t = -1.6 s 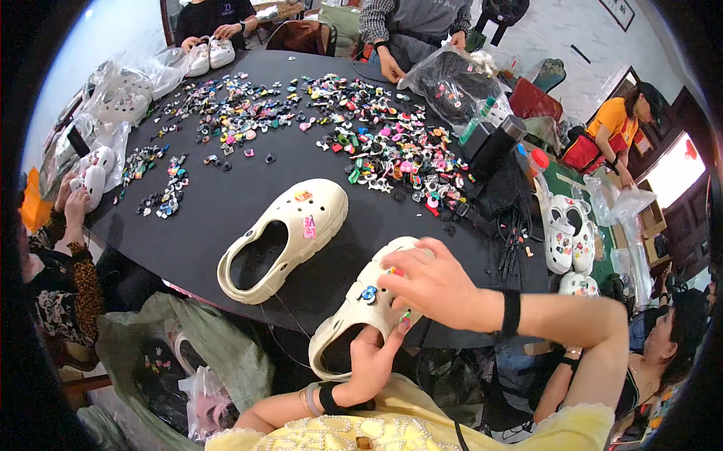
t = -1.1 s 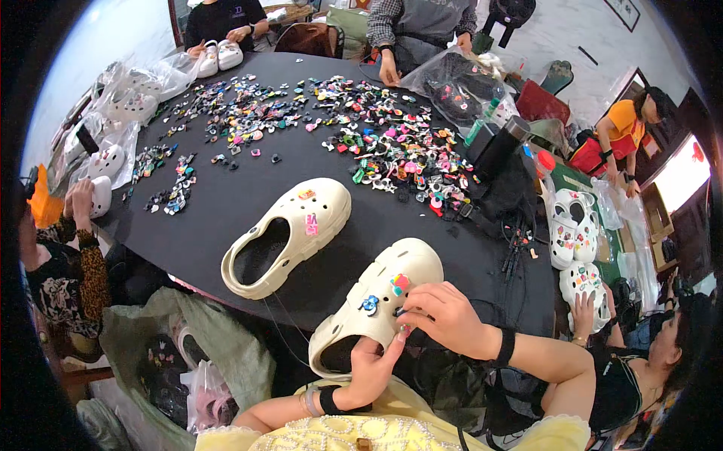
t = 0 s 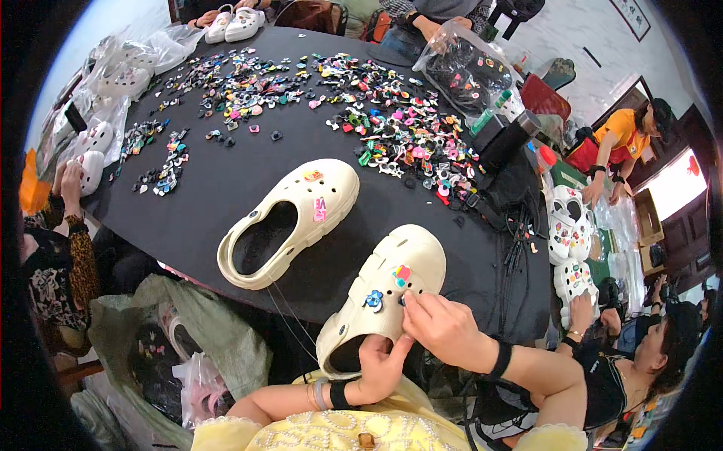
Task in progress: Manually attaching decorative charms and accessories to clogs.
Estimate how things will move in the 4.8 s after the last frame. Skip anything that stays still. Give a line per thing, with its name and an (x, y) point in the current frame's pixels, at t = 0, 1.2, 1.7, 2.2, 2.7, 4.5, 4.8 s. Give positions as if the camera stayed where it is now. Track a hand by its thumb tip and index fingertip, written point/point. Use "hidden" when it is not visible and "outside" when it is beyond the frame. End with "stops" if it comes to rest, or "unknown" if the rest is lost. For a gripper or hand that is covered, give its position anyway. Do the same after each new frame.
blue oval charm: (403, 300) (433, 295) (408, 305) (401, 301) (404, 307) (401, 309) (395, 309)
right hand: (412, 317)/(411, 296) (432, 291)/(429, 284) (421, 314)/(413, 299) (415, 317)/(407, 304) (412, 312)/(416, 299) (408, 313)/(408, 302) (408, 309)/(402, 300)

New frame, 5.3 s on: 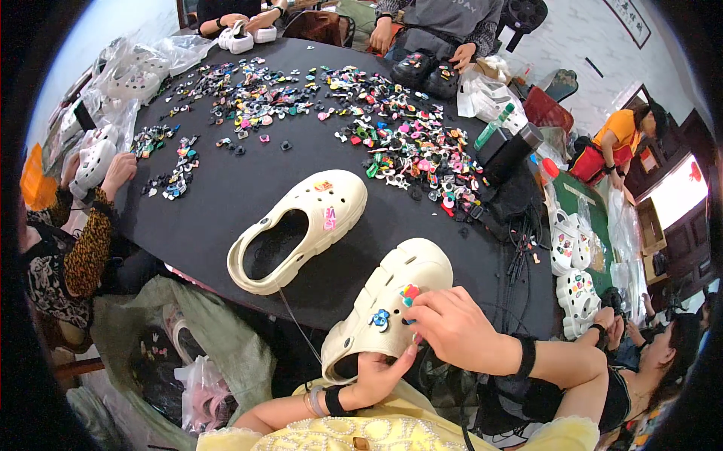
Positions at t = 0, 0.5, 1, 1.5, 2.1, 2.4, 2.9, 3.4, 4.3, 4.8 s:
cream clog with blue flower charm: (384, 312) (385, 311) (383, 310) (382, 310) (382, 310) (381, 311) (385, 291) (384, 292) (384, 311) (397, 322)
blue oval charm: (407, 320) (402, 318) (404, 317) hidden hidden hidden (433, 303) stops
pink sunglasses charm: hidden hidden hidden hidden hidden hidden hidden hidden (454, 205) (436, 214)
left hand: (413, 348)/(410, 331) (411, 350)/(408, 331) (405, 347)/(405, 331) (404, 347)/(401, 324) (405, 349)/(404, 332) (403, 350)/(397, 328) (390, 287)/(387, 276) (394, 299)/(388, 283) (401, 315)/(381, 309) (293, 210)/(304, 219)
right hand: (419, 330)/(413, 316) (414, 323)/(409, 310) (411, 319)/(415, 312) (404, 318)/(409, 310) (416, 326)/(406, 319) (405, 329)/(401, 319) (481, 264)/(477, 260) (455, 214)/(459, 203) (459, 211)/(458, 206) (438, 217)/(440, 217)

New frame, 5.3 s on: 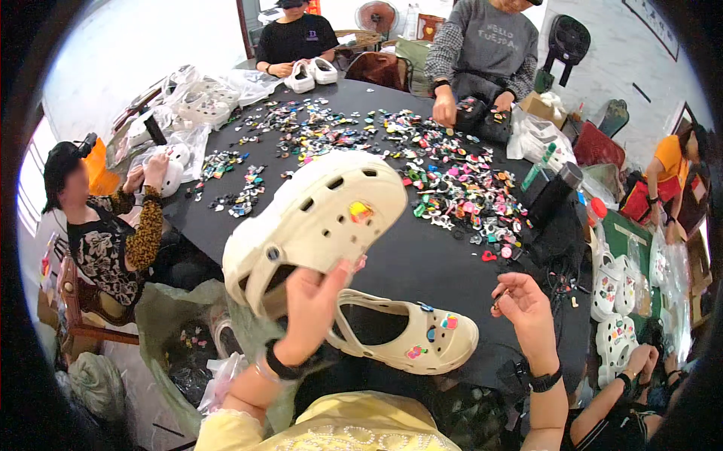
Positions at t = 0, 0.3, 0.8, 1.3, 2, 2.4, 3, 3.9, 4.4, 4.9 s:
cream clog with pink LOVE charm: (313, 231) (351, 265) (360, 255) (360, 239) (362, 242) (360, 244) (348, 249) (331, 255) (339, 258) (359, 264)
pink sunglasses charm: (497, 300) (463, 286) (461, 301) (397, 285) hidden hidden hidden (361, 280) (396, 278) (429, 274)
left hand: (344, 265)/(350, 250) (398, 305)/(402, 290) (400, 296)/(400, 288) (351, 264)/(355, 254) (366, 282)/(362, 259) (349, 280)/(359, 266) (360, 293)/(357, 271) (369, 295)/(362, 272) (366, 282)/(372, 274) (381, 287)/(393, 280)
right hand: (501, 296)/(501, 280) (454, 298)/(460, 273) (465, 302)/(463, 293) (405, 293)/(405, 280) (398, 286)/(396, 275) (377, 296)/(378, 287) (377, 296)/(379, 284) (374, 289)/(382, 280) (376, 286)/(382, 279) (427, 277)/(427, 269)

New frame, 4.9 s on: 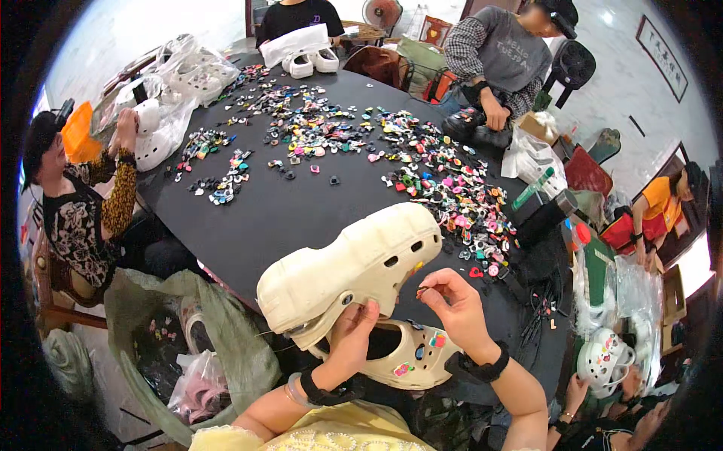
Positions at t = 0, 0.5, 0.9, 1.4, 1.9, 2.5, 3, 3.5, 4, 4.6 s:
cream clog with blue flower charm: (401, 356) (401, 356) (401, 356) (401, 356) (401, 356) (401, 356) (401, 356) (401, 356) (401, 356) (379, 349)
cream clog with pink LOVE charm: (348, 272) (364, 278) (368, 280) (363, 280) (355, 285) (345, 271) (350, 261) (330, 255) (351, 258) (362, 257)
pink sunglasses charm: (423, 291) (403, 312) (400, 316) (397, 313) hidden hidden (360, 258) (361, 277) (384, 246) (384, 246)
left hand: (372, 300)/(382, 292) (395, 328)/(389, 296) (397, 330)/(390, 298) (397, 328)/(397, 303) (395, 328)/(393, 303) (388, 315)/(387, 296) (345, 269)/(356, 256) (355, 300)/(357, 275) (359, 272)/(373, 263) (291, 301)/(280, 278)
right hand: (421, 295)/(422, 286) (412, 313)/(415, 307) (411, 315)/(411, 311) (410, 315)/(411, 306) (410, 310)/(388, 260) (399, 288)/(379, 240) (441, 295)/(438, 289) (376, 289)/(383, 276) (426, 273)/(424, 272) (387, 334)/(388, 313)

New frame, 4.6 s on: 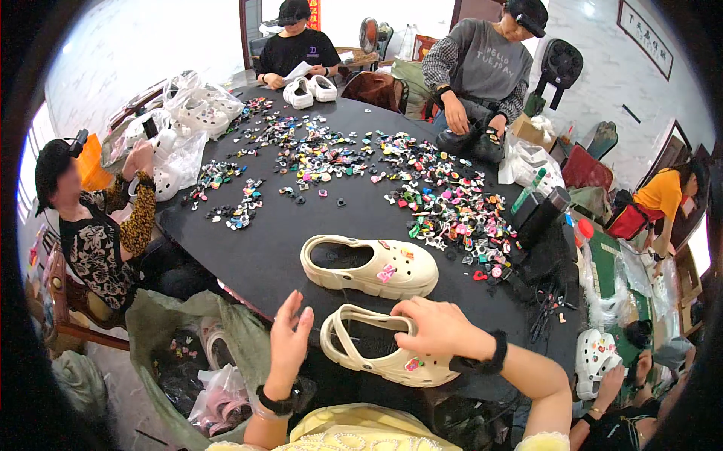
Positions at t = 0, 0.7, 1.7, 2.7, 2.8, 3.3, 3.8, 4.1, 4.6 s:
cream clog with blue flower charm: (391, 350) (356, 318) (614, 296) stops
cream clog with pink LOVE charm: (369, 266) (384, 253) (637, 311) stops
pair of white clogs with charms: hidden hidden hidden (214, 344) (214, 344) (214, 344) (216, 338) (205, 333) (186, 306)
clear plastic bag: hidden hidden hidden (213, 343) (213, 343) (213, 343) (216, 338) (206, 335) (198, 306)
left hand: (308, 311)/(296, 292) (274, 326)/(262, 309) (239, 326)/(233, 314) (226, 392)/(206, 383) (217, 399)/(195, 392) (222, 414)/(208, 401) (223, 347)/(207, 335) (200, 343)/(192, 327) (133, 319)/(121, 297)
right hand: (397, 333)/(397, 315) (348, 283)/(350, 276) (608, 299)/(605, 299) (344, 309)/(337, 307) (340, 308)/(332, 307) (345, 306)/(336, 307) (344, 309)/(332, 311) (343, 312)/(330, 314) (342, 310)/(328, 304)

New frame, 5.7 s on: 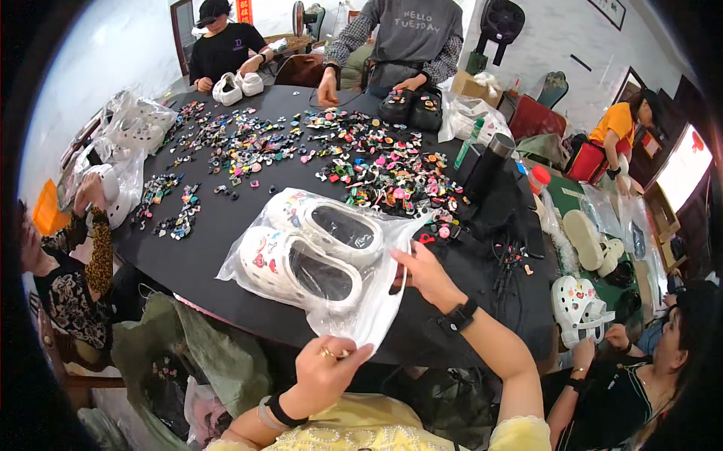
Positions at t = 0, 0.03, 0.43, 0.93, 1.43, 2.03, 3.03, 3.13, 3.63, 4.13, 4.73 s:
pair of white clogs with charms: (311, 250) (310, 251) (315, 260) (314, 260) (327, 291) (328, 302) (351, 334) (369, 337) (366, 282) (397, 279) (397, 279)
clear plastic bag: (325, 264) (325, 265) (336, 277) (331, 277) (342, 304) (347, 306) (296, 297) (251, 298) (189, 313) (311, 261) (594, 221)
left hand: (362, 356)/(365, 349) (363, 360)/(366, 355) (401, 399)/(406, 383) (390, 327)/(378, 308) (454, 374)/(453, 341) (252, 293)/(261, 294) (200, 269)/(203, 255) (177, 283)/(176, 268) (127, 323)/(112, 311) (202, 319)/(191, 263) (340, 342)/(289, 306)
right hand: (398, 249)/(396, 250) (399, 253)/(397, 251) (426, 303)/(444, 280) (404, 335)/(401, 325) (344, 296)/(355, 275) (370, 335)/(359, 311) (383, 368)/(363, 345) (394, 362)/(374, 332) (386, 290)/(392, 259) (347, 334)/(337, 290) (579, 259)/(572, 254)

